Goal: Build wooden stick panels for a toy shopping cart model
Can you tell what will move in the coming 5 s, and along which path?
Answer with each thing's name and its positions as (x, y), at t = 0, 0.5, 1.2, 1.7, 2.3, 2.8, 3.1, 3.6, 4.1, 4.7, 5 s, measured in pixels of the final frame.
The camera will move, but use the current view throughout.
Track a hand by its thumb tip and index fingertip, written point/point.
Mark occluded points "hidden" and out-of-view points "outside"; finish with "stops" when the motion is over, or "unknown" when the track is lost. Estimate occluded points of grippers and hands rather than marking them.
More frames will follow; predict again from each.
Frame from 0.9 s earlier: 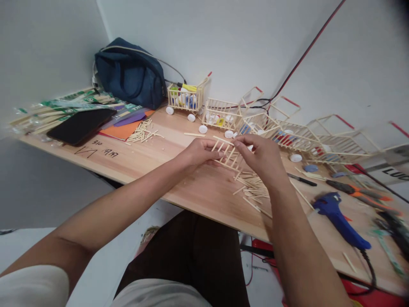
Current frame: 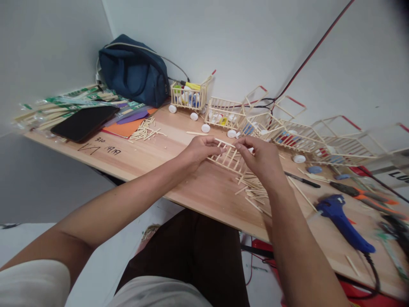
ladder-like wooden stick panel: (229, 157) (229, 158) (232, 155) (232, 152) (230, 151) (233, 150) (233, 148) (231, 145) (226, 138) (223, 130) (226, 131)
left hand: (229, 151)/(225, 148) (229, 151)/(226, 146) (233, 155)/(228, 150) (229, 148)/(227, 148) (228, 142)/(225, 148) (229, 150)/(225, 151) (228, 150)/(224, 149) (225, 146)/(222, 148) (216, 139)/(216, 140) (213, 133)/(210, 133) (215, 136)/(216, 136)
right hand: (237, 145)/(234, 148) (236, 146)/(234, 150) (245, 142)/(244, 149) (243, 143)/(243, 148) (241, 144)/(242, 152) (245, 143)/(245, 150) (244, 143)/(244, 150) (248, 140)/(241, 145) (256, 139)/(248, 144) (239, 144)/(234, 146) (235, 143)/(233, 150)

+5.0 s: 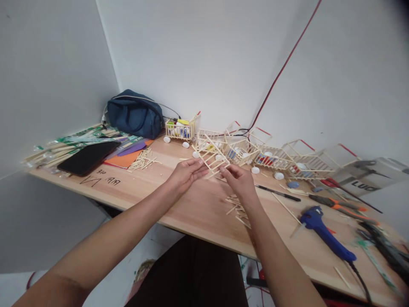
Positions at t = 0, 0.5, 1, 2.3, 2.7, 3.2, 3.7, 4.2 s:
ladder-like wooden stick panel: (213, 159) (220, 161) (218, 166) (216, 169) (216, 169) (217, 167) (208, 161) (211, 159)
left hand: (205, 163)/(206, 163) (206, 162)/(204, 153) (210, 164)/(208, 162) (214, 166)/(209, 165) (214, 166)/(209, 165) (213, 167)/(208, 168) (207, 159)/(202, 161) (209, 162)/(204, 161)
right hand: (221, 168)/(221, 174) (234, 165)/(233, 173) (230, 167)/(231, 175) (227, 170)/(227, 177) (226, 170)/(228, 177) (234, 166)/(229, 167) (236, 178)/(230, 175) (233, 177)/(230, 179)

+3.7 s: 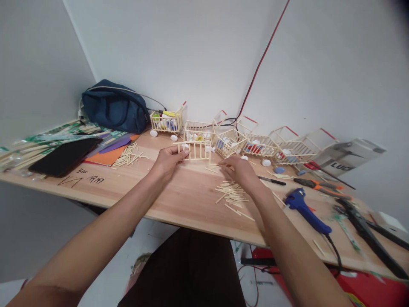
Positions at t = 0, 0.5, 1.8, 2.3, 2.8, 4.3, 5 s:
left hand: (193, 150)/(189, 153) (195, 153)/(191, 153) (196, 150)/(197, 149) stops
right hand: (224, 167)/(219, 165) (222, 167)/(220, 169) (199, 147)/(199, 152) (198, 148)/(199, 154) stops

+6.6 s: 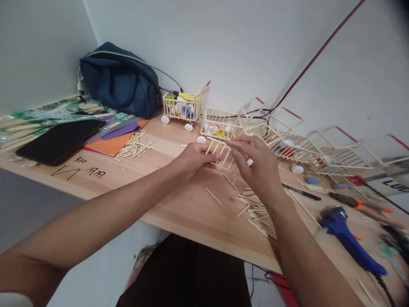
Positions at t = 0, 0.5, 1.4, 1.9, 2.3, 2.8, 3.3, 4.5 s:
blue hot glue gun: (346, 237) (346, 237) (346, 237) (345, 230) outside (278, 156) (266, 158) (266, 158)
right hand: (235, 150)/(226, 143) (234, 151)/(224, 146) (346, 210)/(348, 218) (338, 235)/(337, 228) (396, 215)/(372, 200) (269, 162)/(254, 173) (257, 165)/(248, 179) (255, 165)/(254, 186)

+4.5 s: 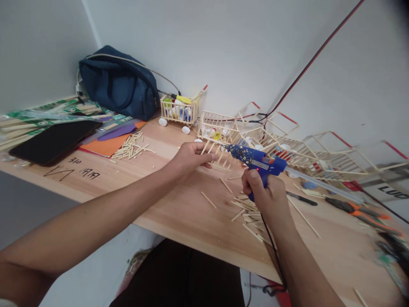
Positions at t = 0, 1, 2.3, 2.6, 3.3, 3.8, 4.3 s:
blue hot glue gun: (259, 162) (259, 163) (260, 164) (263, 163) (263, 164) (264, 164) (269, 163)

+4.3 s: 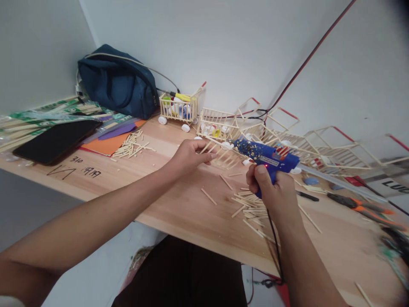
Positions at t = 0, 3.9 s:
ladder-like wooden stick panel: (220, 154) (230, 153)
blue hot glue gun: (268, 158) (347, 191)
right hand: (255, 165)/(250, 184) (327, 196)/(327, 194)

